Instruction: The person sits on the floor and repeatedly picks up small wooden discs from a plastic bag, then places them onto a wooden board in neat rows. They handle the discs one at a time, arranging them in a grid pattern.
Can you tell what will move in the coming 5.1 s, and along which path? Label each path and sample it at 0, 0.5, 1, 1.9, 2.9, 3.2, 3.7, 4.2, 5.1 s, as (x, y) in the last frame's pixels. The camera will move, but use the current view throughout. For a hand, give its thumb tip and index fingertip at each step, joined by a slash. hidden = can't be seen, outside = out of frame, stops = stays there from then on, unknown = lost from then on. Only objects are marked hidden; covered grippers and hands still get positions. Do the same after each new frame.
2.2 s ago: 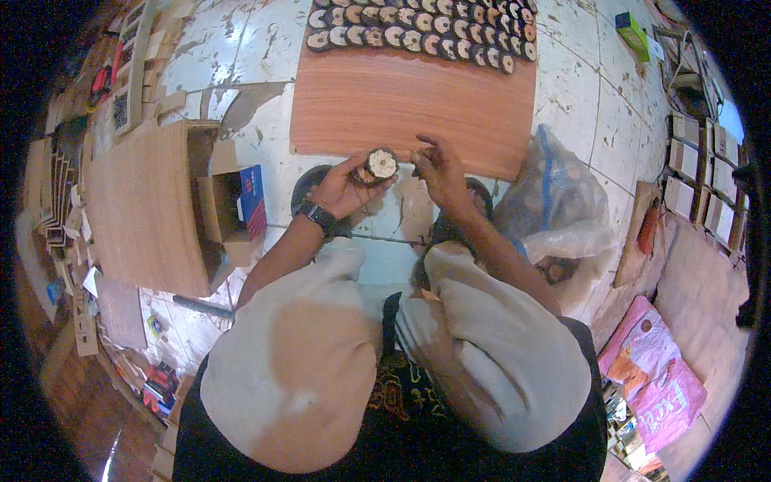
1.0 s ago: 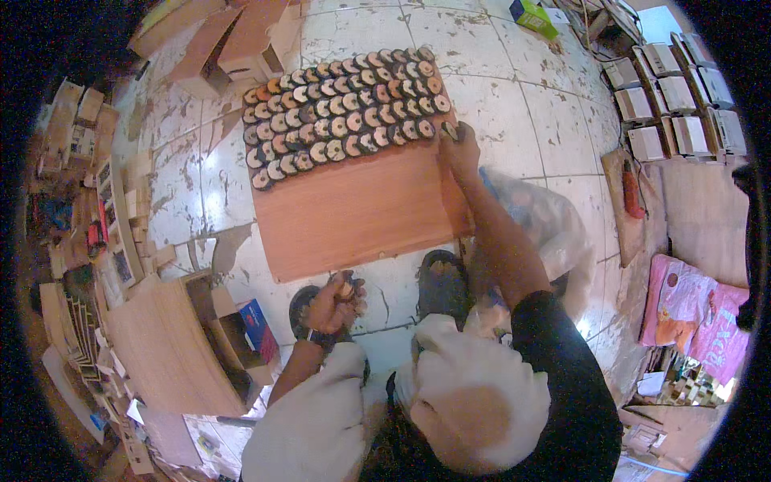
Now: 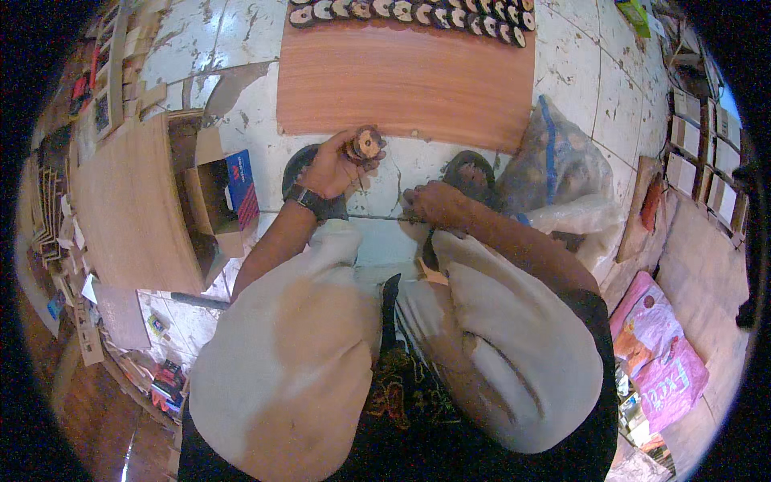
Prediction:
tan wooden disc with dark bark: (365, 145) (368, 142) (375, 143) (530, 44) stops
orange-tan wooden disc: hidden hidden hidden (374, 155) (365, 151) (359, 147) (371, 149) (365, 141) (298, 36)
left hand: (351, 130)/(373, 130) (350, 130)/(374, 131) (355, 134)/(374, 132) (355, 149)/(373, 155) (354, 133)/(378, 139) (348, 131)/(373, 134) (353, 130)/(380, 135) (352, 132)/(372, 132) (305, 41)/(297, 44)
right hand: (414, 219)/(414, 206) (412, 179)/(405, 170) (385, 145)/(382, 134) (514, 38)/(530, 46) (432, 202)/(421, 193) (419, 185)/(412, 176) (391, 149)/(387, 137) (378, 155)/(374, 143) (427, 136)/(438, 109)

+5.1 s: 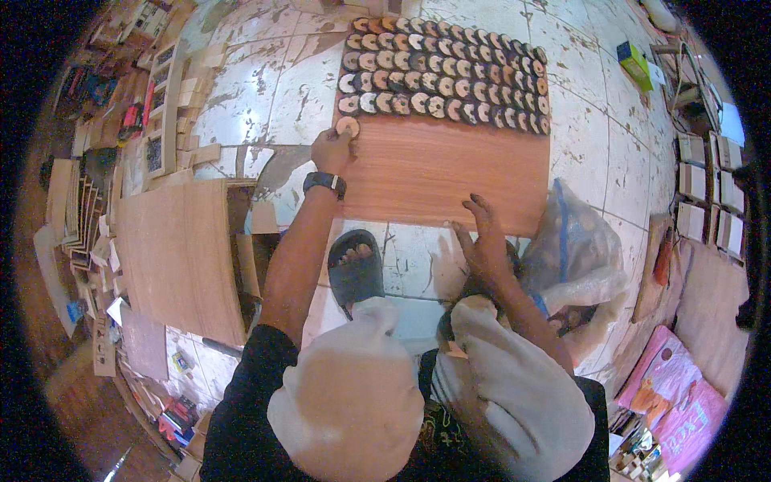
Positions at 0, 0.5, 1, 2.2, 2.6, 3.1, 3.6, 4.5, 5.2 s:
stack of bark-edged wooden discs: hidden hidden hidden (543, 306) (528, 317) (537, 311) (535, 312) (526, 345) (565, 326)
left hand: (350, 128)/(343, 129) (336, 130)/(329, 129) (360, 221)/(350, 203) (368, 224)/(364, 206) (366, 223)/(361, 207) (369, 225)/(366, 208) (368, 225)/(367, 210) (363, 221)/(361, 207) (408, 229)/(407, 216)
right hand: (456, 226)/(466, 202) (544, 294)/(557, 286) (551, 287)/(546, 302) (533, 305)/(550, 297) (530, 318)/(533, 313) (539, 309)/(539, 306) (538, 311)/(534, 307) (532, 339)/(527, 334) (549, 324)/(580, 319)

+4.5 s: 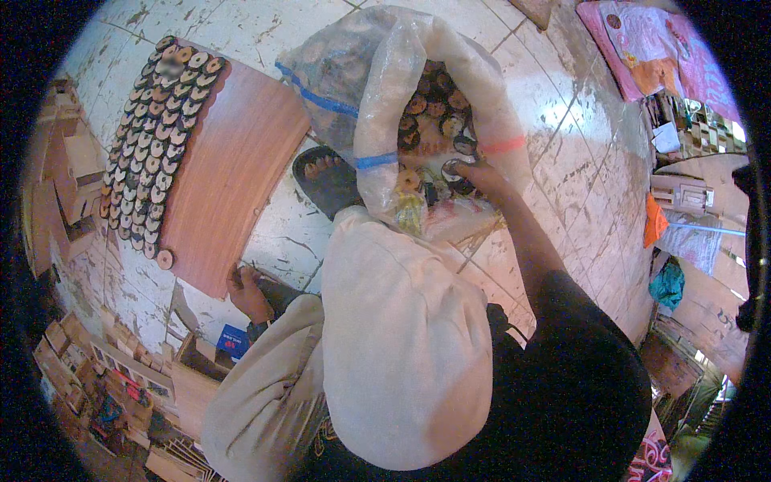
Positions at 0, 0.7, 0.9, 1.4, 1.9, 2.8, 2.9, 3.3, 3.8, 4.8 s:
stack of bark-edged wooden discs: (457, 174) (430, 135) (264, 182) (242, 253) (252, 264) (256, 272) (255, 272) (270, 266) (264, 271) (276, 251)
wooden disc with thick dark bark: hidden hidden hidden (226, 238) (227, 229) (254, 164) (250, 168) (239, 175) stops
yellowish wooden disc with dark bark: hidden hidden hidden hidden (232, 258) (238, 270) (237, 270) (237, 249) (236, 249) (258, 230)
left hand: (245, 270)/(238, 263) (251, 248)/(247, 238) (218, 216)/(254, 187) (217, 249)/(236, 224) (226, 260)/(248, 237) (231, 262)/(258, 240) (229, 261)/(257, 239) (239, 249)/(264, 236) (237, 257)/(254, 232) (249, 232)/(274, 224)
right hand: (450, 165)/(448, 163) (411, 157)/(440, 108) (277, 217)/(240, 160) (252, 247)/(223, 226) (254, 239)/(224, 207) (267, 173)/(249, 144) (262, 175)/(245, 145) (253, 236)/(245, 229) (247, 230)/(238, 220) (266, 220)/(261, 208)

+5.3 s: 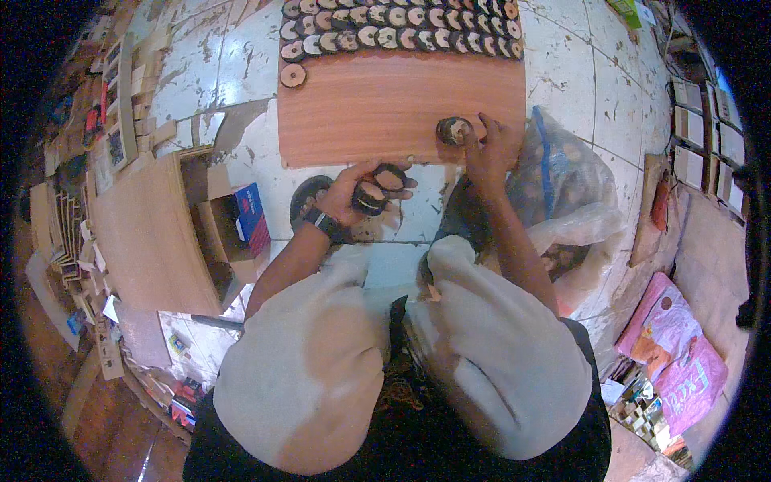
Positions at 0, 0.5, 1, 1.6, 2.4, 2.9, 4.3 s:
stack of bark-edged wooden discs: (376, 193) (370, 197) (368, 199) (377, 190) (386, 191) (388, 184) (391, 182)
pinkish wooden disc with dark bark: (389, 180) (391, 172) (377, 192) (412, 162) (457, 134) stops
left hand: (375, 160)/(404, 167) (369, 150)/(400, 157) (375, 158)/(400, 154) (374, 165)/(402, 167) (373, 151)/(406, 167) (373, 157)/(403, 165) (381, 168)/(385, 148)
right hand: (464, 130)/(480, 113) (406, 188)/(401, 168) (393, 215)/(384, 191) (410, 174)/(414, 159) (401, 207)/(391, 169) (408, 197)/(417, 154) (393, 199)/(395, 164)

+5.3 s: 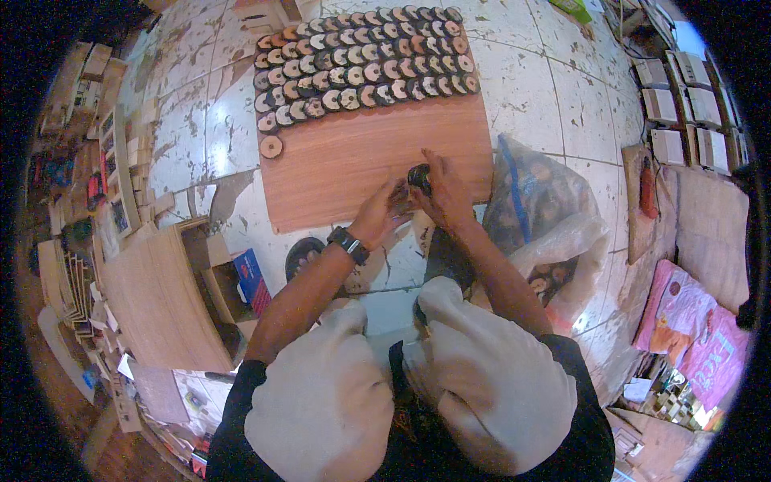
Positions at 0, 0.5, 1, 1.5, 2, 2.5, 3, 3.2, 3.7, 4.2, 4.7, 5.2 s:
stack of bark-edged wooden discs: (420, 180) (404, 180) (346, 236) (333, 241) (310, 225) (316, 224) (315, 219) (300, 218) (273, 216) (283, 212) (300, 226) (300, 223)
wooden disc with thick dark bark: hidden (397, 188) (341, 254) (330, 257) (308, 237) (316, 234) (315, 232) (307, 234) (292, 147) (286, 142) stops
pale wooden disc with dark bark: hidden hidden hidden hidden hidden hidden hidden hidden (277, 221) (285, 224) (303, 238) (302, 231)
left hand: (393, 180)/(407, 186) (391, 163)/(411, 170) (336, 197)/(357, 203) (320, 215)/(339, 215) (294, 211)/(306, 209) (302, 209)/(317, 214) (297, 209)/(311, 213) (279, 210)/(296, 210) (252, 208)/(269, 206) (262, 199)/(280, 193) (278, 211)/(296, 206) (303, 213)/(310, 212)
right hand: (417, 190)/(429, 153) (398, 188)/(415, 157) (343, 254)/(342, 197) (331, 257)/(332, 206) (371, 263)/(368, 259) (340, 228)/(338, 226) (331, 234)/(328, 208) (325, 240)/(321, 213) (305, 149)/(307, 144) (313, 140)/(316, 132) (348, 247)/(344, 241) (327, 238)/(315, 229)

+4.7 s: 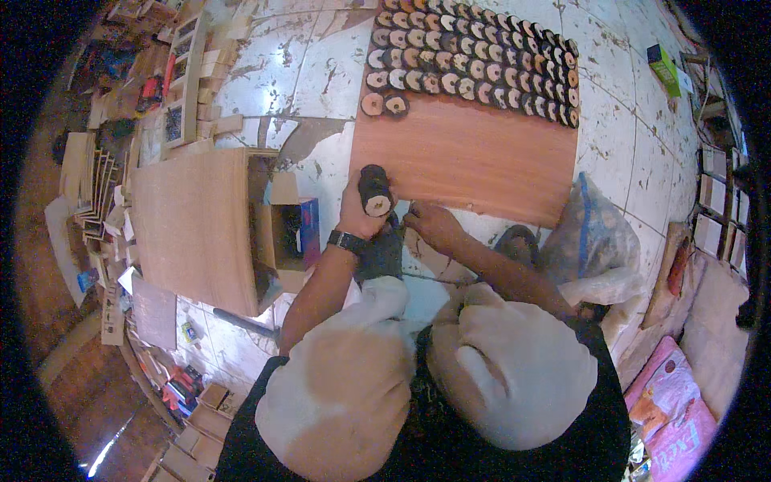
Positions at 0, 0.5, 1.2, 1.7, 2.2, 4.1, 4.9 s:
stack of bark-edged wooden discs: (375, 192) (383, 189) (383, 189) (387, 188) (376, 186) (387, 136) (412, 204)
pale wooden disc with dark bark: (378, 205) (387, 198) (387, 196) (397, 207) (388, 200) (412, 104) (412, 104)
left hand: (357, 169)/(378, 170) (390, 180)/(395, 182) (371, 173)/(385, 175) (374, 176)/(389, 179) (353, 173)/(373, 176) (378, 124)/(389, 121) (400, 184)/(422, 187)
right hand: (414, 227)/(411, 220) (408, 213)/(401, 200) (405, 220)/(393, 210) (400, 211)/(405, 187) (394, 209)/(394, 190) (469, 174)/(471, 167) (487, 253)/(489, 250)

